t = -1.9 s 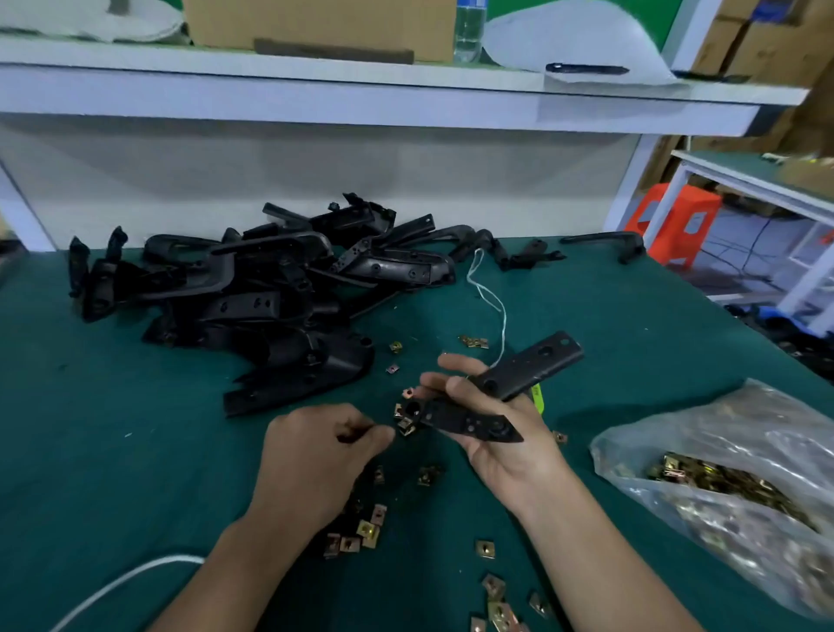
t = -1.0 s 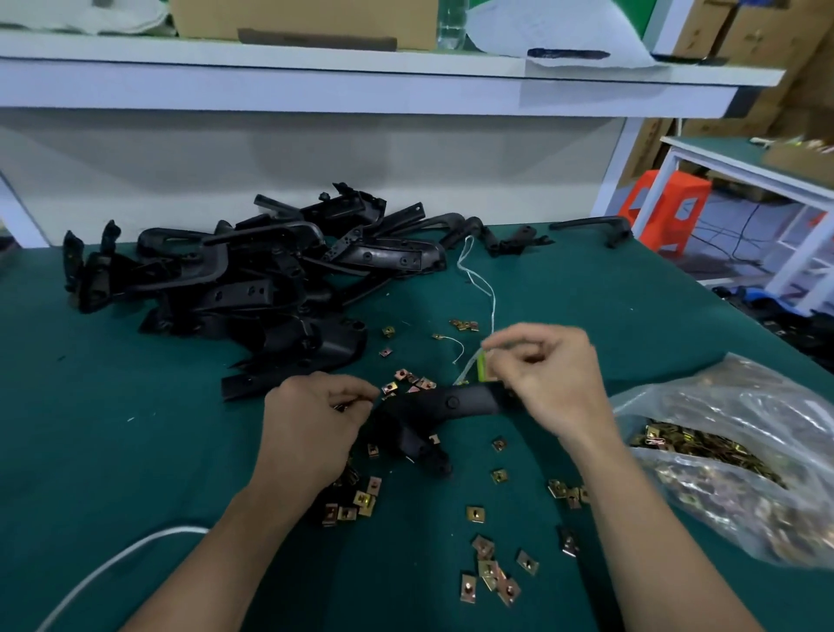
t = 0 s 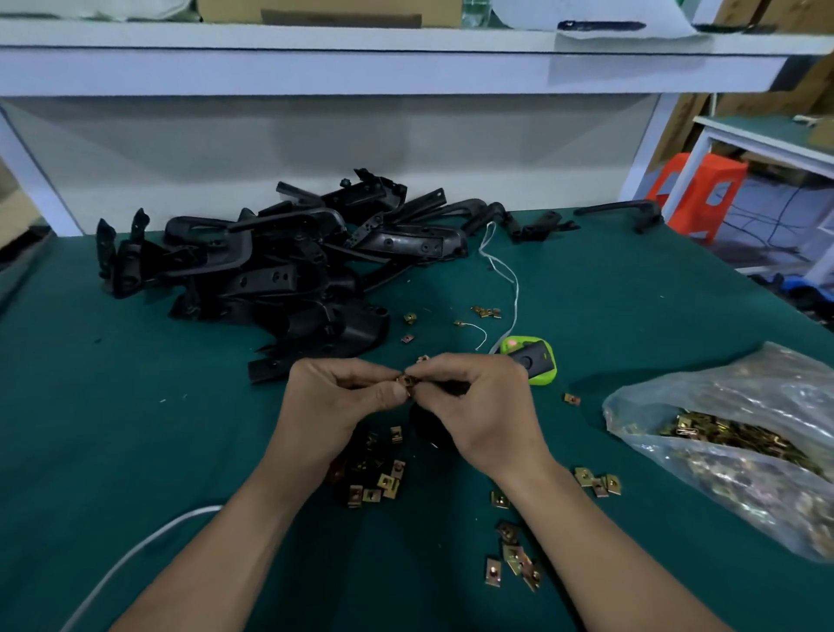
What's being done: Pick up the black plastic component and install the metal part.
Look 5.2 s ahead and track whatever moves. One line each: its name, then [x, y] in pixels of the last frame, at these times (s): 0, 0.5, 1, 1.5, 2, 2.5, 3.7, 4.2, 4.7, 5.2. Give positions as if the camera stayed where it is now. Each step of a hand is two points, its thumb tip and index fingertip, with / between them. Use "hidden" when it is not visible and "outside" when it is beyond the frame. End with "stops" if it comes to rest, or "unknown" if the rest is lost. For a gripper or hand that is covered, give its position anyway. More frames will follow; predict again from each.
black plastic bracket: [450, 397] [450, 397] [450, 397] [460, 388] [477, 356] [439, 363] [430, 391] [420, 400] [429, 398] [477, 351]
brass clip nut: [407, 382] [409, 386] [405, 392] [371, 408] [382, 395] [394, 381] [408, 380] [409, 387] [410, 397] [461, 343]
left hand: [408, 390]/[405, 377] [403, 376]/[410, 382] [399, 374]/[404, 390] [394, 408]/[401, 405] [390, 389]/[394, 374] [407, 392]/[402, 374] [406, 381]/[407, 408] [409, 378]/[402, 413] [415, 410]/[420, 415] [436, 417]/[445, 400]
right hand: [413, 386]/[405, 374] [412, 402]/[409, 387] [413, 409]/[405, 393] [490, 397]/[447, 352] [479, 377]/[481, 350] [432, 395]/[436, 350] [460, 400]/[444, 381] [444, 400]/[426, 379] [427, 420]/[404, 378] [499, 383]/[494, 365]

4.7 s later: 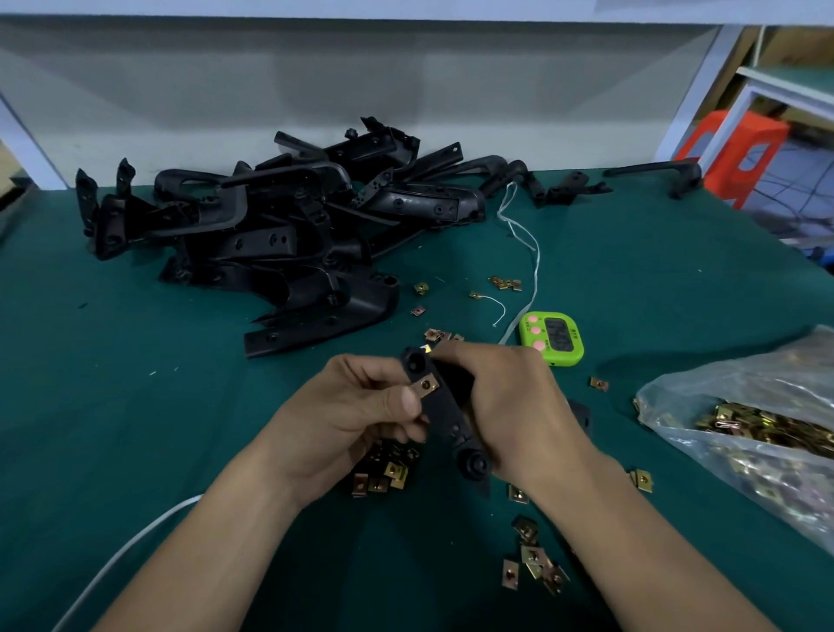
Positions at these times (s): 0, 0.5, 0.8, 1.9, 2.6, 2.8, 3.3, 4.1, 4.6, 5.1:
black plastic bracket: [452, 397] [501, 336] [505, 332] [482, 377] [527, 312] [504, 355] [487, 365] [483, 364] [486, 360] [466, 368]
brass clip nut: [425, 386] [479, 318] [484, 313] [459, 343] [531, 283] [483, 335] [463, 346] [460, 351] [457, 355] [441, 367]
brass clip nut: hidden [466, 411] [470, 410] [399, 374] [442, 356] [448, 370] [460, 393] [462, 401] [467, 404] [454, 416]
left hand: [432, 405]/[435, 405] [449, 401]/[460, 383] [457, 413]/[468, 413] [397, 376]/[428, 366] [444, 363]/[448, 365] [448, 378]/[455, 384] [469, 412]/[460, 381] [476, 427]/[467, 403] [476, 430]/[467, 417] [456, 439]/[456, 432]
right hand: [440, 405]/[416, 358] [519, 364]/[515, 345] [508, 350]/[524, 331] [472, 402]/[483, 408] [480, 354]/[494, 362] [500, 365]/[513, 354] [493, 373]/[491, 352] [507, 371]/[504, 357] [539, 371]/[517, 358] [535, 383]/[500, 363]

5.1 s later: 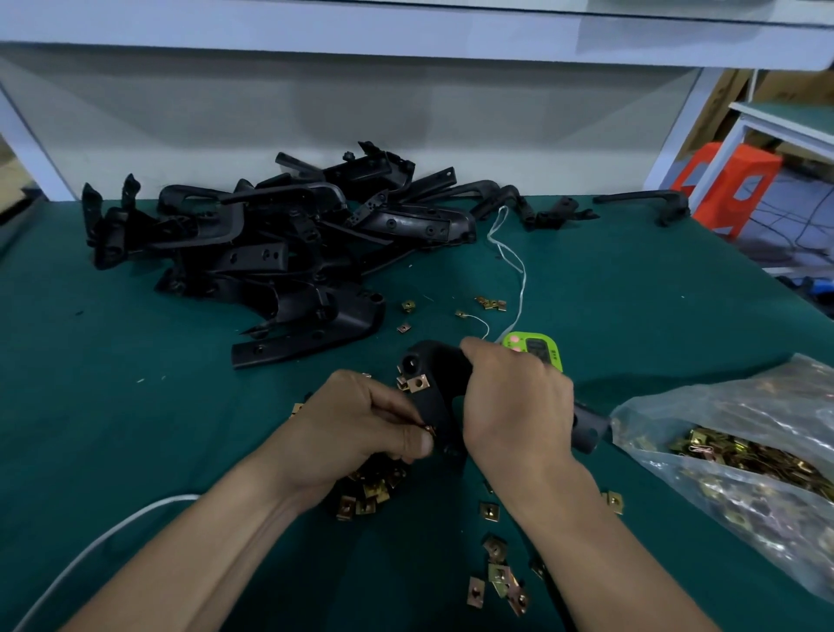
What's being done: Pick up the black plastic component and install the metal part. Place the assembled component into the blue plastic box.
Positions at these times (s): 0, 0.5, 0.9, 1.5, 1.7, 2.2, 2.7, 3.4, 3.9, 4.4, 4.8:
black plastic bracket: [443, 384] [456, 375] [472, 375] [632, 358] outside outside hidden hidden hidden hidden hidden
black plastic bracket: [420, 225] [420, 225] [420, 225] [420, 225] [420, 225] [420, 225] [420, 225] [420, 225] [417, 230] [436, 224] [499, 266]
brass clip nut: [418, 383] [437, 364] [452, 355] [606, 286] outside hidden hidden hidden hidden hidden hidden
brass clip nut: [427, 431] [451, 410] [464, 408] [561, 328] [783, 373] hidden hidden hidden hidden hidden hidden
left hand: [430, 454]/[428, 447] [460, 426]/[459, 406] [459, 410]/[461, 415] [610, 328]/[629, 275] outside outside [744, 343]/[828, 332] [378, 368]/[386, 347] [388, 384]/[409, 366] [366, 359]/[373, 319] [369, 360]/[386, 349]
right hand: [508, 401]/[476, 381] [504, 395]/[472, 366] [506, 381]/[476, 363] [600, 385]/[616, 362] outside outside [784, 377]/[746, 350] [467, 298]/[460, 258] [412, 261]/[415, 206] [447, 240]/[454, 213] [468, 336]/[458, 329]

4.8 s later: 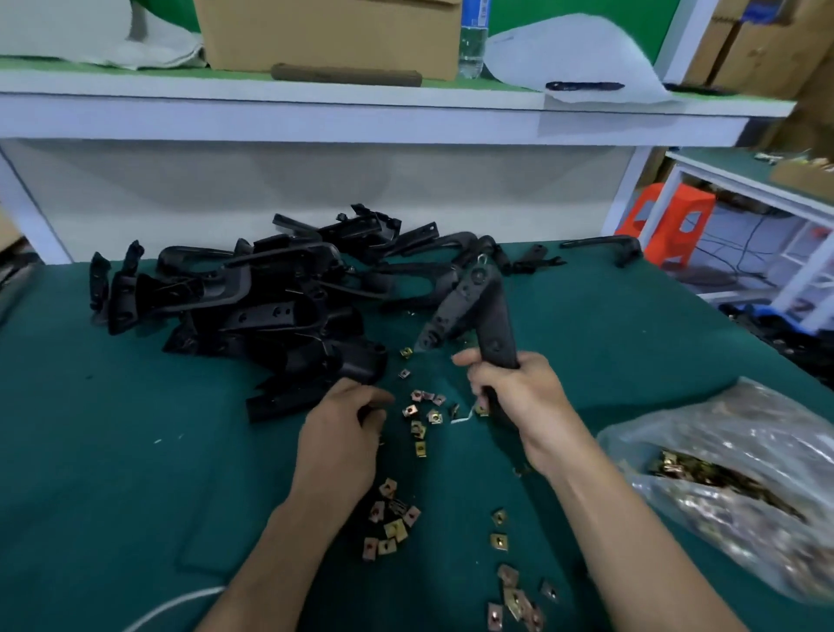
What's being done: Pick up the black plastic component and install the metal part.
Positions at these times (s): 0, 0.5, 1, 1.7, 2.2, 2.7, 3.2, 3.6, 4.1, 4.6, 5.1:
black plastic bracket: [485, 313] [482, 350] [441, 400] [422, 406] [427, 392] [450, 381] [453, 366] [457, 366] stops
black plastic bracket: [417, 278] [449, 314] stops
brass clip nut: hidden hidden hidden hidden [416, 432] [415, 428] [422, 430] [427, 432] [435, 434] [433, 438] [447, 453]
left hand: [376, 407]/[391, 396] [422, 434]/[425, 403] [432, 457]/[435, 447] [405, 431]/[421, 415] [411, 437]/[432, 420] [409, 426]/[423, 418] [415, 421]/[438, 414] [432, 447]/[441, 428] [433, 444]/[443, 424] [434, 447]/[448, 424] [438, 466]/[446, 421]
right hand: [467, 381]/[458, 375] [509, 408]/[487, 388] [462, 423]/[467, 432] [432, 435]/[428, 442] [425, 430]/[433, 452] [428, 437]/[445, 449] [427, 428]/[435, 438] [430, 441]/[434, 439] [437, 442]/[445, 447] [434, 445]/[442, 452] [451, 455]/[461, 451]

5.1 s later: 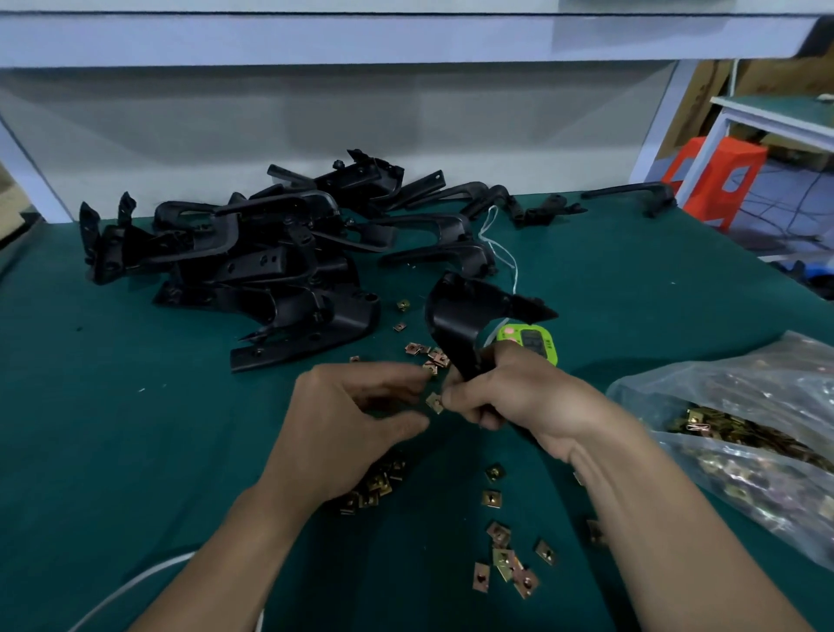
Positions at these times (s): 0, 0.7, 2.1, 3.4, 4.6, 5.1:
black plastic bracket: [463, 319] [471, 316] [480, 325] [481, 327] [472, 342] [470, 325]
brass clip nut: [435, 403] [433, 389] [424, 397] hidden [420, 385] [417, 390]
left hand: [426, 418]/[434, 368] [435, 394]/[442, 380] [432, 418]/[421, 403] [447, 398]/[429, 419] [428, 385]/[421, 402] [414, 392]/[404, 410]
right hand: [440, 405]/[450, 401] [440, 385]/[451, 382] [426, 405]/[433, 391] [428, 410]/[441, 394] [423, 386]/[435, 394] [423, 412]/[426, 394]

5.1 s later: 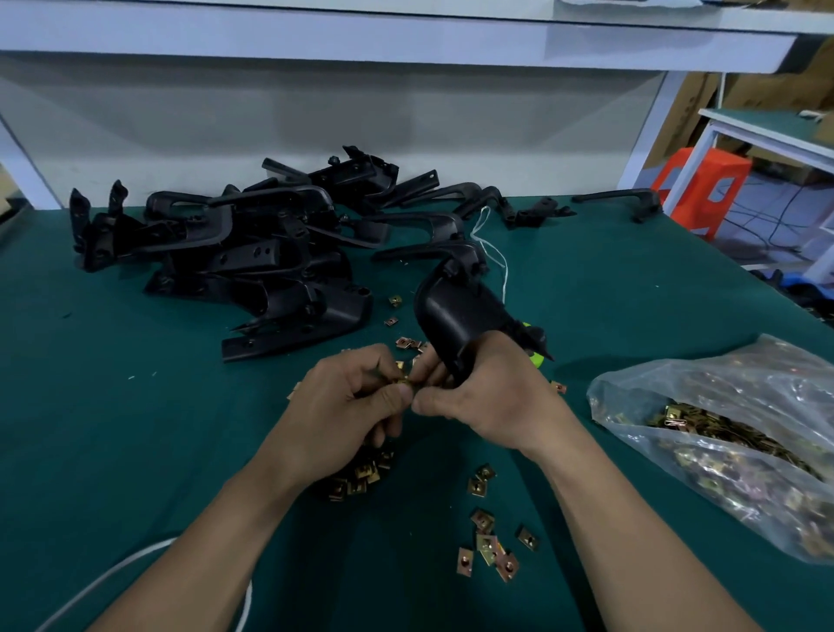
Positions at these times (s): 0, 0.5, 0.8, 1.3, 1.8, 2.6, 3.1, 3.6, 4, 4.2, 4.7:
black plastic bracket: [460, 319] [381, 397] [466, 325] [474, 323] [455, 336] [441, 356] [430, 371] [429, 372] [409, 374] [412, 375] [421, 380]
brass clip nut: [407, 382] [419, 381] [426, 380] [412, 363] [388, 371] [378, 364] [389, 363] [392, 367] [379, 356] [377, 354] [396, 356]
left hand: [404, 383]/[394, 400] [324, 393]/[343, 361] [386, 387]/[400, 377] [401, 369]/[414, 352] [372, 360]/[383, 362] [382, 369]/[373, 364] [388, 354]/[398, 378] [390, 353]/[381, 393] [378, 348]/[365, 389] [366, 341]/[379, 377] [381, 348]/[383, 396]
right hand: [412, 403]/[416, 385] [384, 466]/[419, 448] [431, 374]/[426, 387] [414, 366]/[439, 369] [449, 371]/[452, 381] [460, 371]/[453, 368] [489, 386]/[458, 369] [504, 386]/[462, 370] [468, 378]/[444, 372] [449, 393]/[429, 374] [434, 400]/[422, 367]

